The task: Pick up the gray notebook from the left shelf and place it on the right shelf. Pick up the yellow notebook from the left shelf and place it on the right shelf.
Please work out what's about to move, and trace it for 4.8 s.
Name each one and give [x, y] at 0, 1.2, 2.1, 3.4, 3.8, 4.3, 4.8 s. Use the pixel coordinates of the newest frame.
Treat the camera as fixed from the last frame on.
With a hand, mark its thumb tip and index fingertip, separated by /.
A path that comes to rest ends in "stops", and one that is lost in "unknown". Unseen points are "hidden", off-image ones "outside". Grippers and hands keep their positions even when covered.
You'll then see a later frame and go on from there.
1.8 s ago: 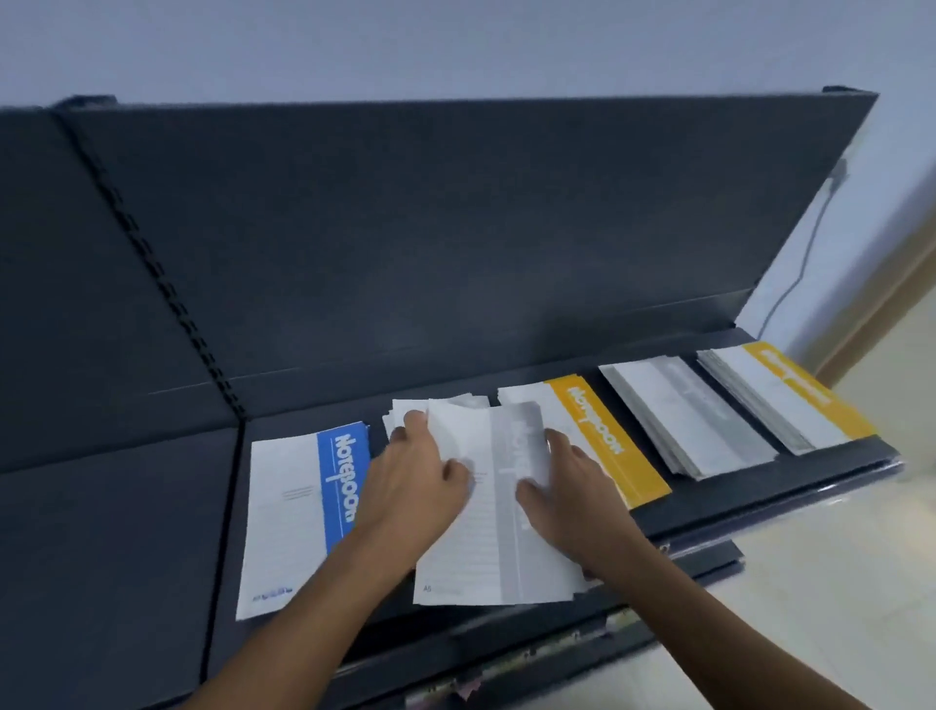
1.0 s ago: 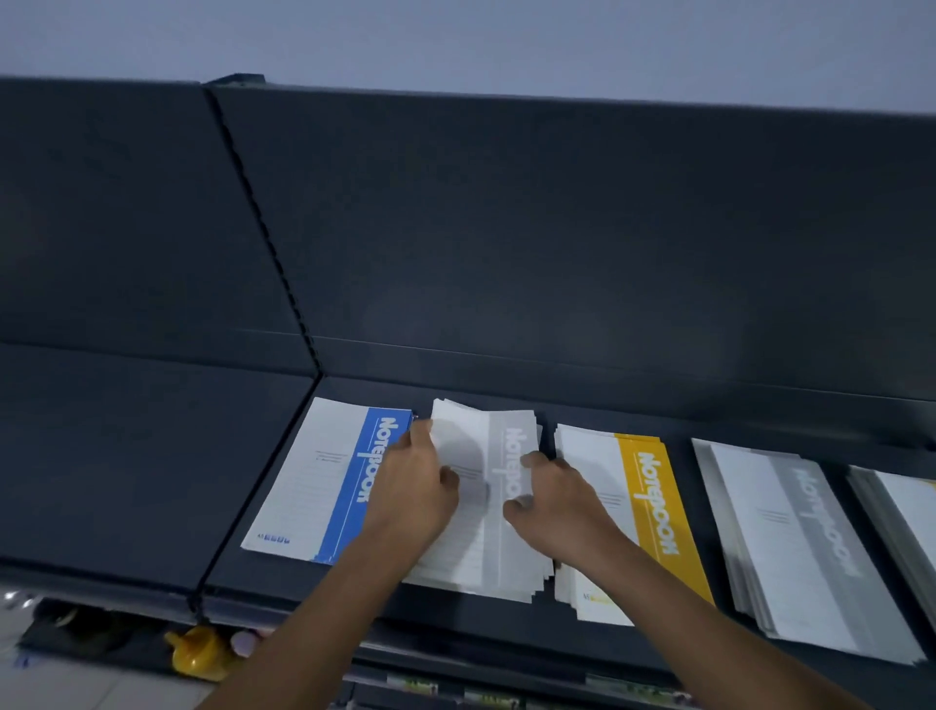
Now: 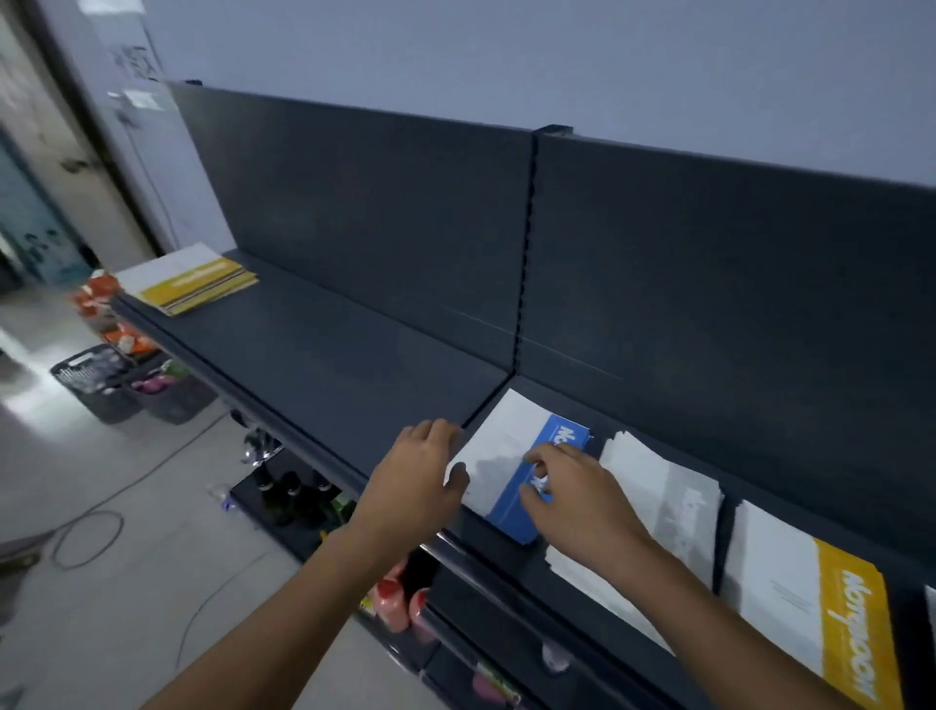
yellow and white notebooks: [183, 275] [183, 275] [183, 275] [179, 275] [173, 275] [164, 266] [163, 271]
left hand: [461, 458]/[459, 430] [137, 328]/[143, 311] [85, 278]/[101, 269] [173, 258]/[173, 253] [166, 261]/[156, 262] [163, 246]/[149, 248] [158, 248]/[151, 243]
right hand: [524, 474]/[522, 453] [171, 317]/[183, 303] [130, 275]/[146, 270] [185, 274]/[199, 278] [177, 273]/[190, 277] [175, 268]/[192, 266] [173, 260]/[196, 261]

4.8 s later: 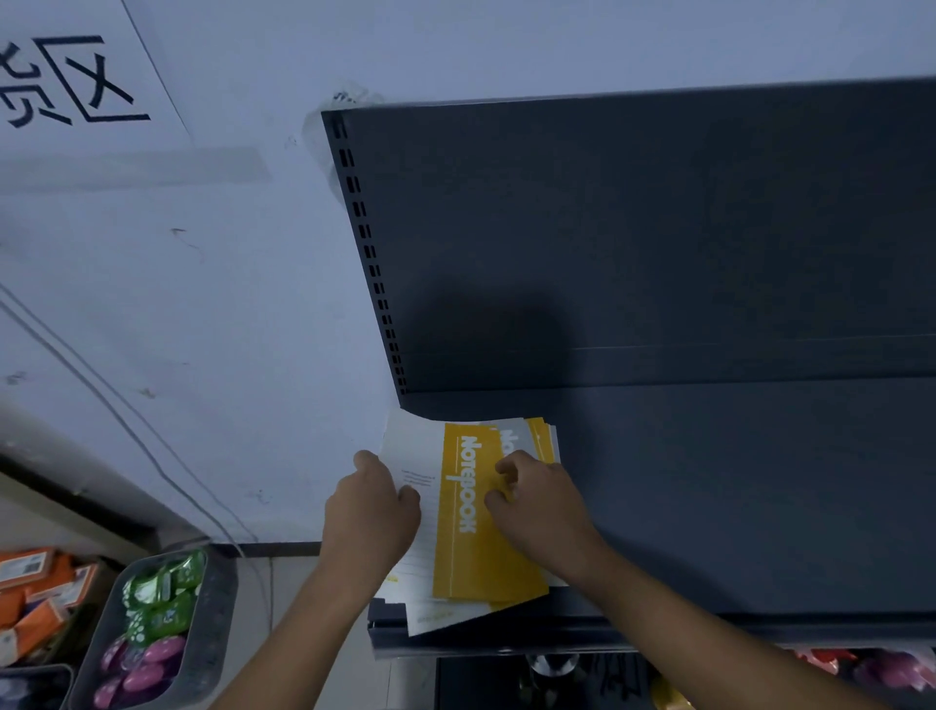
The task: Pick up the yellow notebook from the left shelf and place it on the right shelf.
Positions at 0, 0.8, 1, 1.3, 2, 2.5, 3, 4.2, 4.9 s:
yellow and white notebooks: [450, 515] [609, 498] [749, 528] outside outside outside outside outside outside
left hand: [397, 479]/[380, 478] [572, 458]/[555, 387] [706, 479]/[686, 399] outside outside outside outside outside outside
right hand: [489, 485]/[496, 459] [647, 493]/[653, 471] [787, 524]/[809, 496] outside outside outside outside outside outside

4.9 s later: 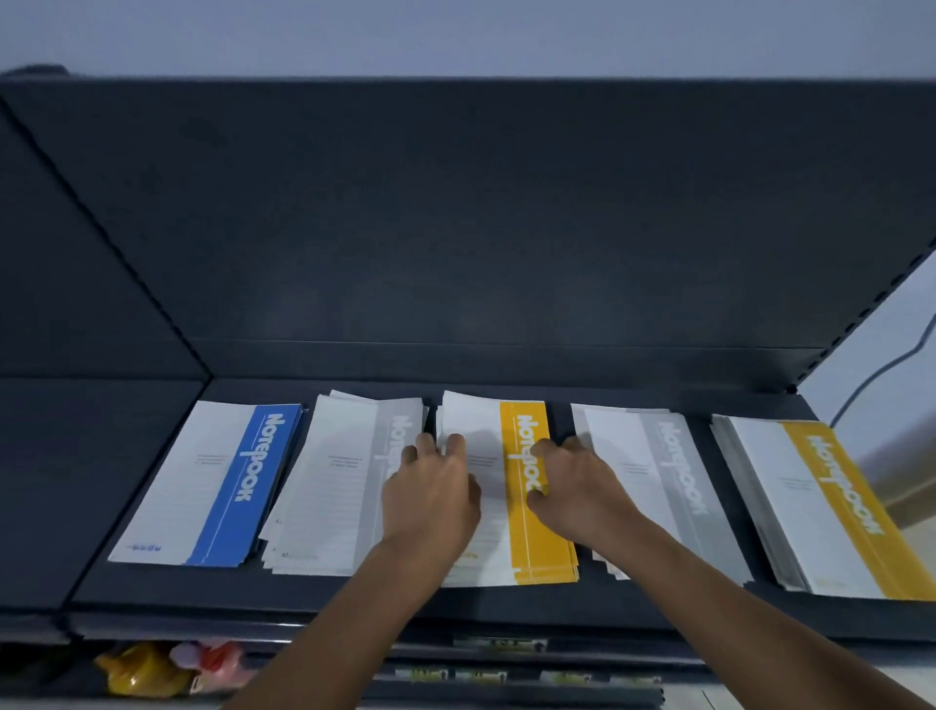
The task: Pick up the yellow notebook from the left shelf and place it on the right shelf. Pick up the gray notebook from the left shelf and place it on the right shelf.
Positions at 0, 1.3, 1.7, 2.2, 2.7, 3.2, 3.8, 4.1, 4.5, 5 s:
yellow and white notebooks: [503, 489] [466, 474] stops
left hand: [470, 468]/[456, 440] outside outside outside outside outside outside outside outside outside
right hand: [530, 483]/[533, 448] outside outside outside outside outside outside outside outside outside

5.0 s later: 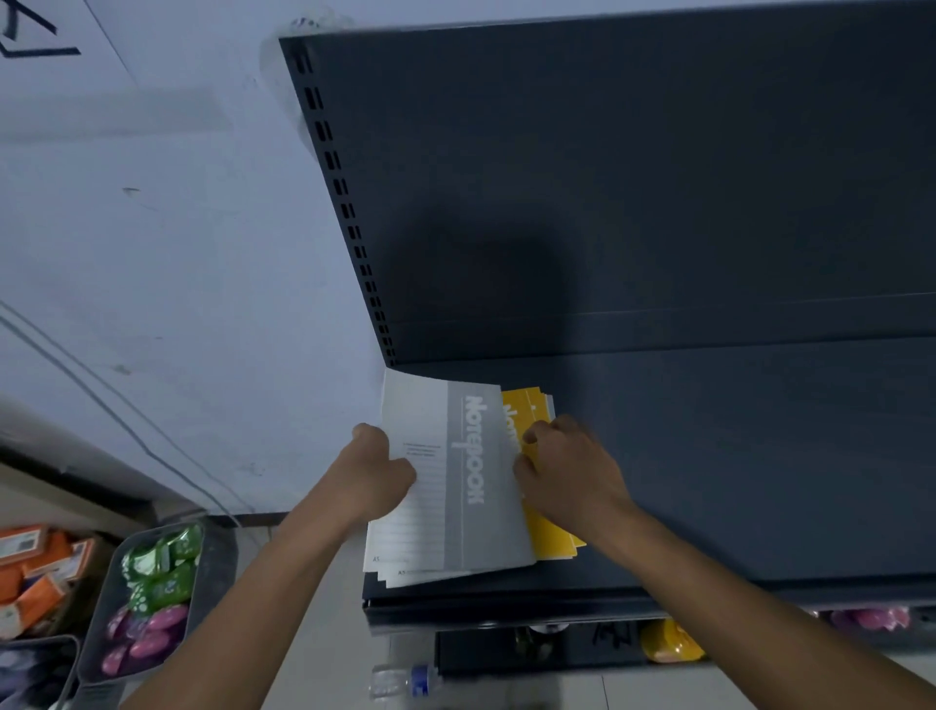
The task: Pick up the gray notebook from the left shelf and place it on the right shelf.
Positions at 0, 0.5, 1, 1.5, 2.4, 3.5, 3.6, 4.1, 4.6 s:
gray and white notebooks: [443, 476] [533, 448] [736, 485] outside outside outside outside outside outside
left hand: [402, 464]/[384, 453] [505, 426]/[480, 384] [697, 440]/[670, 401] outside outside outside outside outside outside
right hand: [525, 447]/[529, 438] [574, 441]/[596, 434] [791, 486]/[817, 477] outside outside outside outside outside outside

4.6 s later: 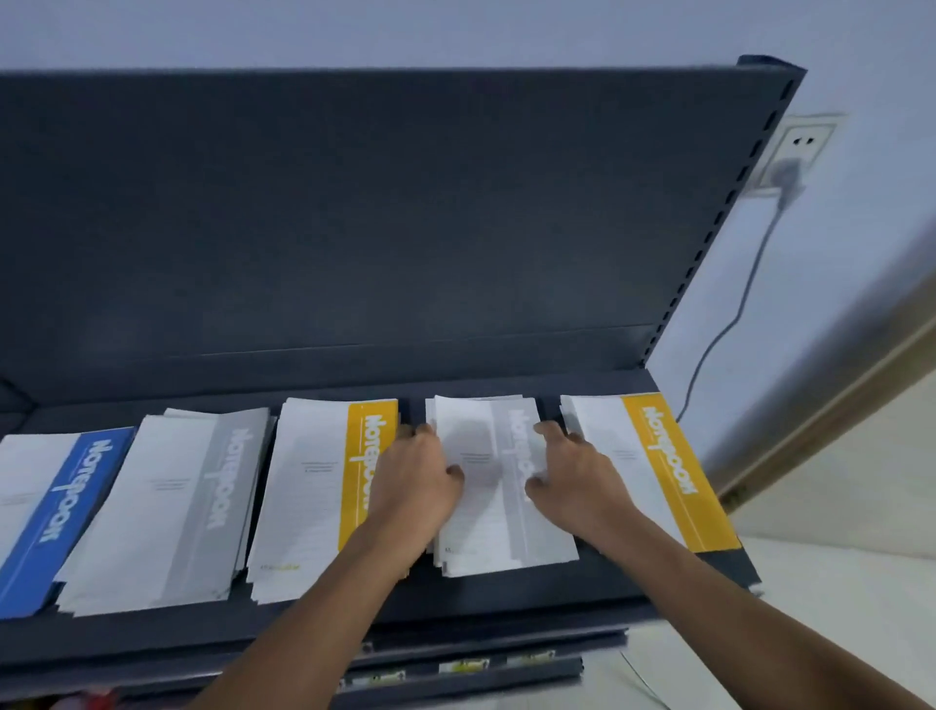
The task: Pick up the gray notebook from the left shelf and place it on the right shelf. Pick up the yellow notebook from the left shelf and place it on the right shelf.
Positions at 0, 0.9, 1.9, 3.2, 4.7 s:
left hand: [452, 459]/[434, 445] [324, 468]/[308, 443] outside outside outside
right hand: [539, 473]/[538, 426] [388, 455]/[380, 414] outside outside outside

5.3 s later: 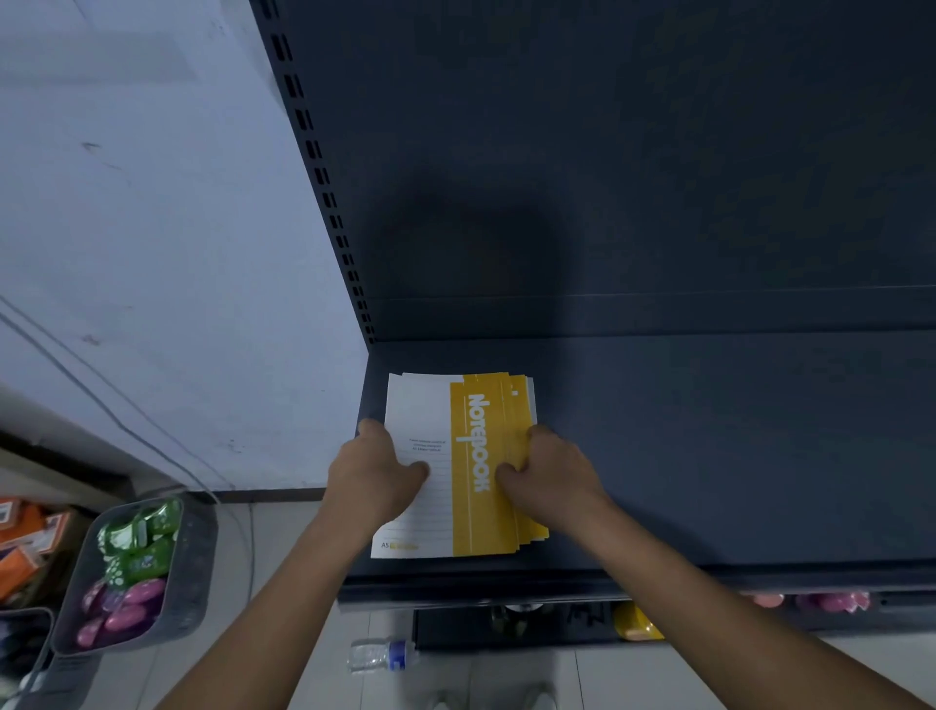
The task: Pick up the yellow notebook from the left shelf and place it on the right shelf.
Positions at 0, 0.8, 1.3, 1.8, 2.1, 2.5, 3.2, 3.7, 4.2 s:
yellow and white notebooks: [450, 466] [453, 433] [609, 446] outside outside outside outside outside outside
left hand: [421, 461]/[385, 443] [418, 402]/[411, 402] [572, 404]/[553, 375] outside/[908, 420] outside outside outside outside outside
right hand: [502, 460]/[521, 455] [497, 429]/[520, 408] [649, 444]/[677, 428] outside outside outside outside outside outside

